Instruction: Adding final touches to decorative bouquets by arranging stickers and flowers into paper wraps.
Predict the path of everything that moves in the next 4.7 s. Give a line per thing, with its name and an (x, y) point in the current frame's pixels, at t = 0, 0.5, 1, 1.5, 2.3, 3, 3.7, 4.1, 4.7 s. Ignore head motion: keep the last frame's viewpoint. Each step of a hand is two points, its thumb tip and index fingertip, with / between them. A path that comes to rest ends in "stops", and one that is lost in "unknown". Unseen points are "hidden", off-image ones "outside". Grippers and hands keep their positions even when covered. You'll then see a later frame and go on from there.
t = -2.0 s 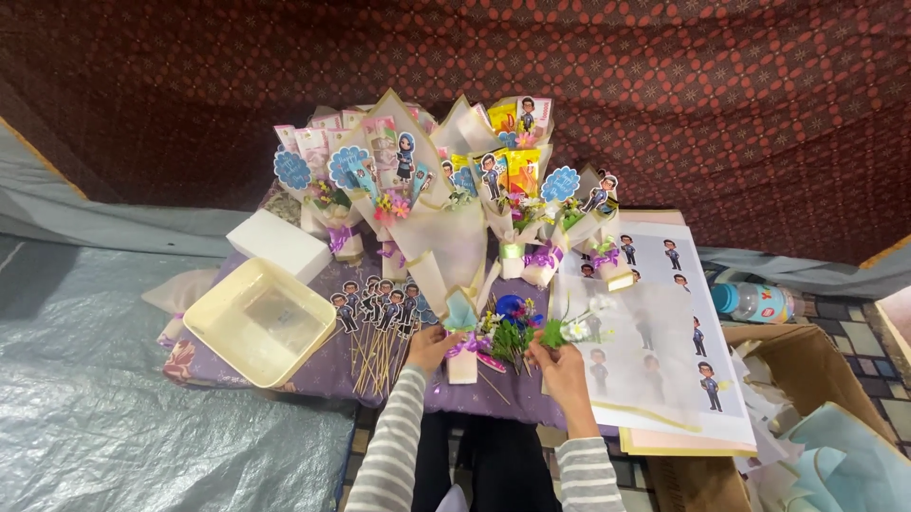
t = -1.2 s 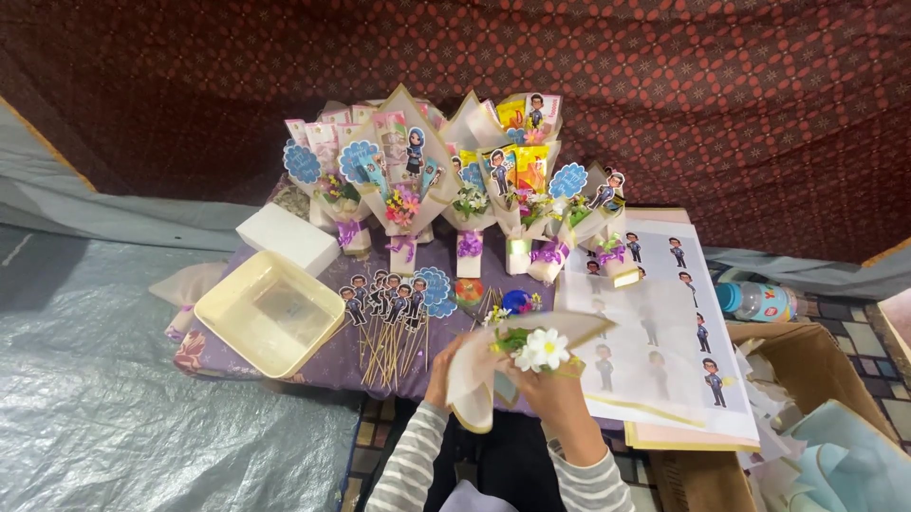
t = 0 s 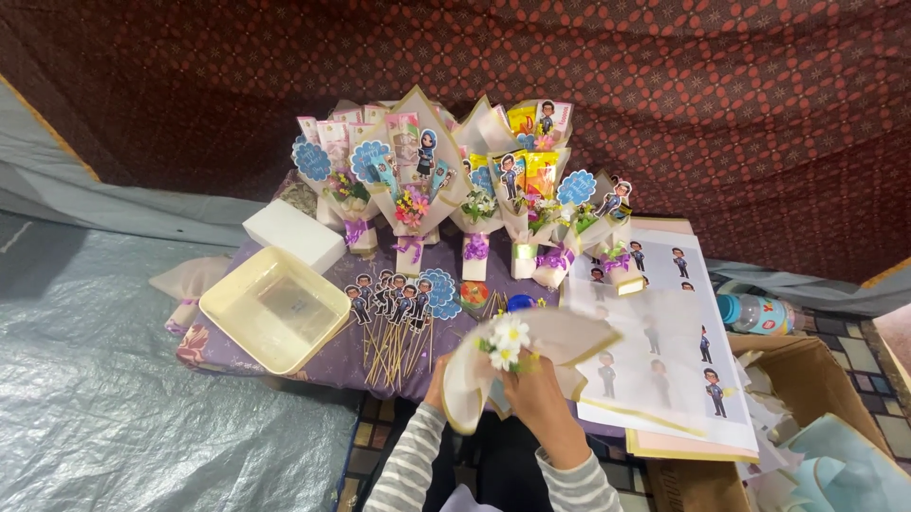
white gold-edged paper bouquet wrap: (510, 358) (503, 385) (504, 368) (498, 307) (501, 299) (497, 298) (490, 292) (450, 295) (456, 298)
white daisy sprig: (505, 343) (488, 460) (521, 376) (495, 308) (485, 313) (484, 315) (480, 321) (454, 314) (460, 320)
left hand: (489, 375)/(486, 347) (487, 357)/(484, 332) (486, 360)/(484, 332) (475, 373)/(464, 340) (491, 380)/(491, 355) (492, 374)/(479, 371) (489, 373)/(483, 363) (465, 362)/(455, 347) (469, 366)/(461, 338)
right hand: (504, 364)/(499, 351) (514, 482)/(516, 457) (496, 370)/(497, 370) (476, 335)/(479, 347) (481, 333)/(492, 327) (478, 345)/(483, 347) (467, 339)/(483, 350) (556, 304)/(552, 311) (536, 361)/(541, 364)

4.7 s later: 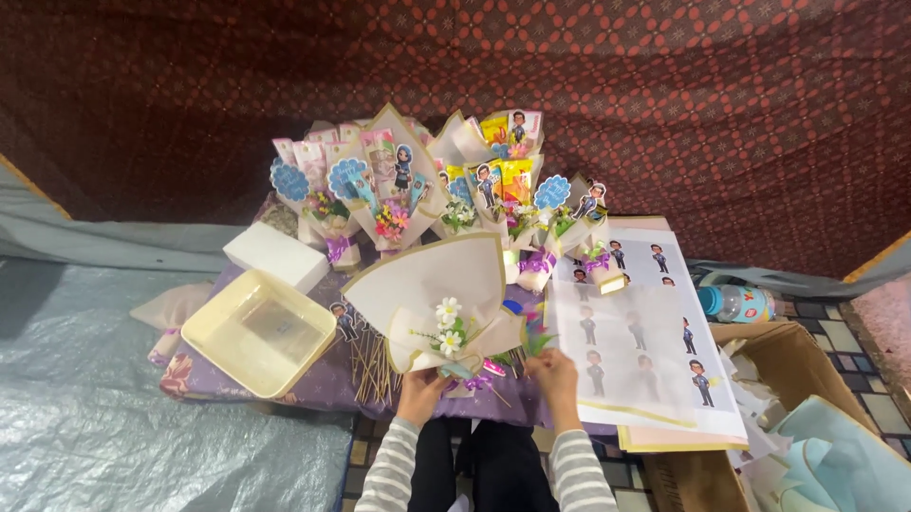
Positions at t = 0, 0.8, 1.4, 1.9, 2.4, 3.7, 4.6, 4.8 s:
white gold-edged paper bouquet wrap: (441, 307) (452, 318) (453, 310) (449, 327) (452, 326) (449, 317) (426, 301) (436, 302)
white daisy sprig: (447, 329) (461, 343) (447, 348) (464, 337) (468, 334) (455, 327) (430, 314) (439, 314)
purple and yellow flower sprig: (532, 330) (490, 315) (467, 349) (493, 325) (486, 339) (477, 328) (451, 315) (461, 317)
left hand: (458, 374)/(449, 347) (457, 376)/(443, 350) (464, 375)/(451, 344) (460, 371)/(453, 349) (456, 372)/(441, 345) (467, 372)/(456, 351) (451, 365)/(430, 344) (454, 367)/(435, 346)
right hand: (526, 364)/(531, 367) (496, 334)/(497, 334) (472, 366)/(469, 340) (491, 338)/(494, 336) (497, 371)/(490, 337) (483, 344)/(485, 341) (505, 364)/(511, 355) (518, 361)/(515, 361)

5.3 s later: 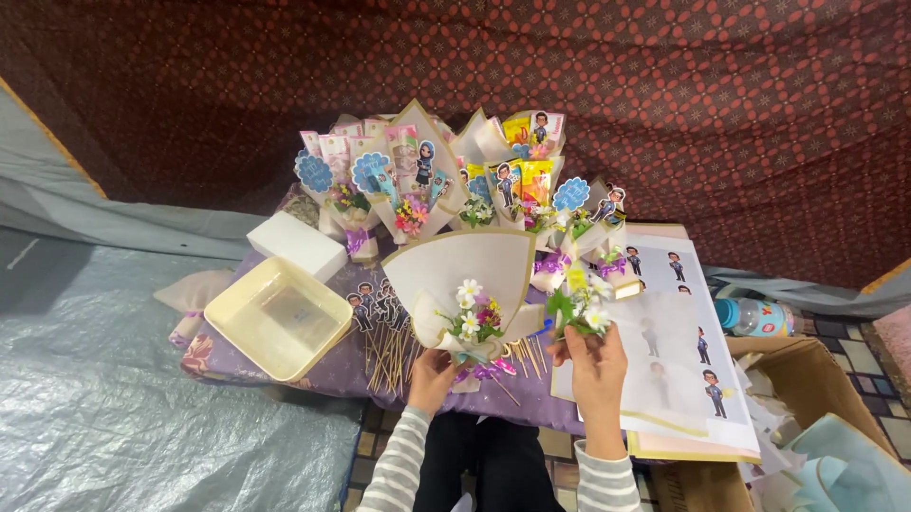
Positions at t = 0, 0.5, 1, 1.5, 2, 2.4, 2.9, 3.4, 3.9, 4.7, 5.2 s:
white gold-edged paper bouquet wrap: (464, 299) (468, 296) (480, 315) (471, 296) (474, 292) (481, 293) (479, 294) (481, 294) (461, 287) (483, 298) (483, 304)
white daisy sprig: (467, 311) (470, 311) (471, 338) (473, 309) (476, 303) (479, 296) (473, 300) (474, 297) (457, 293) (481, 300) (480, 302)
purple and yellow flower sprig: (488, 319) (492, 319) (498, 338) (492, 321) (497, 312) (501, 304) (495, 309) (496, 306) (482, 302) (500, 309) (500, 313)
white and yellow flower sprig: (581, 303) (536, 325) (496, 305) (509, 319) (501, 319) (491, 322) (478, 329) (484, 319) (534, 293) (495, 336) (484, 344)
left hand: (474, 365)/(458, 340) (478, 369)/(467, 349) (471, 373)/(466, 344) (475, 370)/(467, 346) (481, 371)/(473, 346) (485, 370)/(475, 345) (480, 371)/(471, 351) (484, 374)/(475, 355) (474, 365)/(467, 346) (485, 367)/(473, 334) (481, 367)/(472, 342)
right hand: (571, 328)/(577, 323) (504, 340)/(520, 340) (508, 324)/(513, 305) (495, 330)/(505, 331) (502, 338)/(510, 333) (496, 343)/(501, 349) (482, 351)/(492, 351) (494, 339)/(503, 330) (529, 323)/(537, 320) (496, 339)/(493, 338) (497, 352)/(490, 348)

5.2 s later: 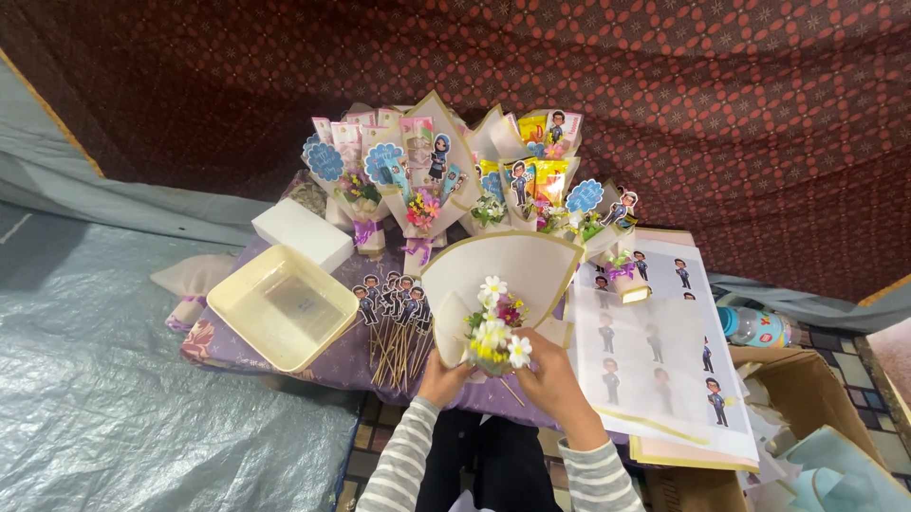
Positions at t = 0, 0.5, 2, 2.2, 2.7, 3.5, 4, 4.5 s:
white gold-edged paper bouquet wrap: (492, 302) (484, 301) (508, 305) (514, 303) (490, 300) (499, 300) (497, 294) (499, 289)
white and yellow flower sprig: (497, 343) (527, 364) (508, 357) (500, 371) (519, 416) (509, 337) (498, 330) (487, 328)
left hand: (488, 365)/(479, 340) (474, 360)/(453, 329) (487, 365)/(480, 335) (485, 365)/(477, 332) (477, 359)/(448, 321) (481, 361)/(456, 323) (484, 359)/(479, 332) (490, 368)/(482, 334)
right hand: (510, 352)/(503, 348) (529, 377)/(506, 360) (504, 365)/(491, 350) (490, 377)/(489, 371) (495, 384)/(484, 378) (518, 356)/(513, 338) (519, 351)/(519, 348) (515, 351)/(510, 352)

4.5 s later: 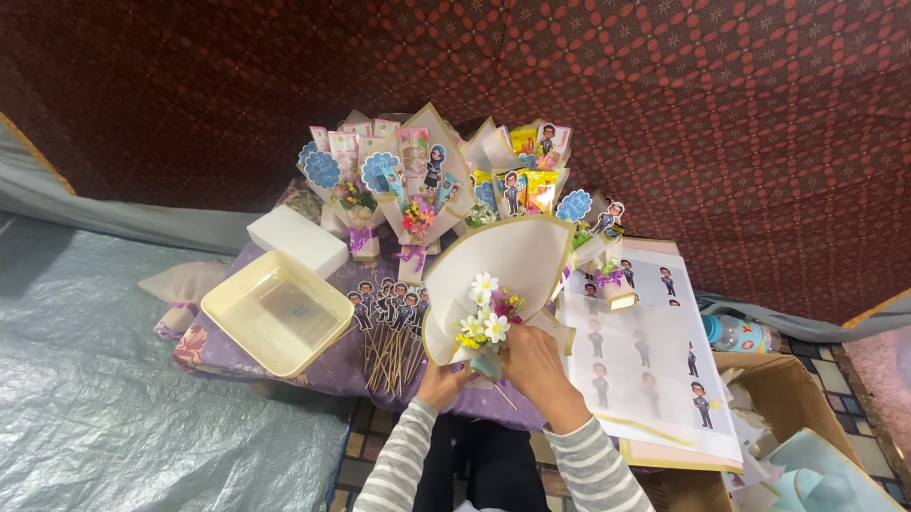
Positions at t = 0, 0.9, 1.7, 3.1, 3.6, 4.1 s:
white daisy sprig: (483, 294) (478, 293) (482, 288) (496, 283) (501, 284) (478, 273)
white and yellow flower sprig: (481, 330) (472, 326) (470, 324) (480, 307) (483, 310) (473, 305)
left hand: (484, 369)/(476, 337) (475, 369)/(465, 335) (470, 380)/(473, 353) (465, 364)/(465, 354) (466, 369)/(464, 356) (481, 362)/(480, 339)
right hand: (508, 352)/(503, 353) (493, 347)/(495, 349) (554, 279)/(561, 254) (524, 322)/(533, 324) (522, 340)/(508, 328) (559, 328)/(547, 323)

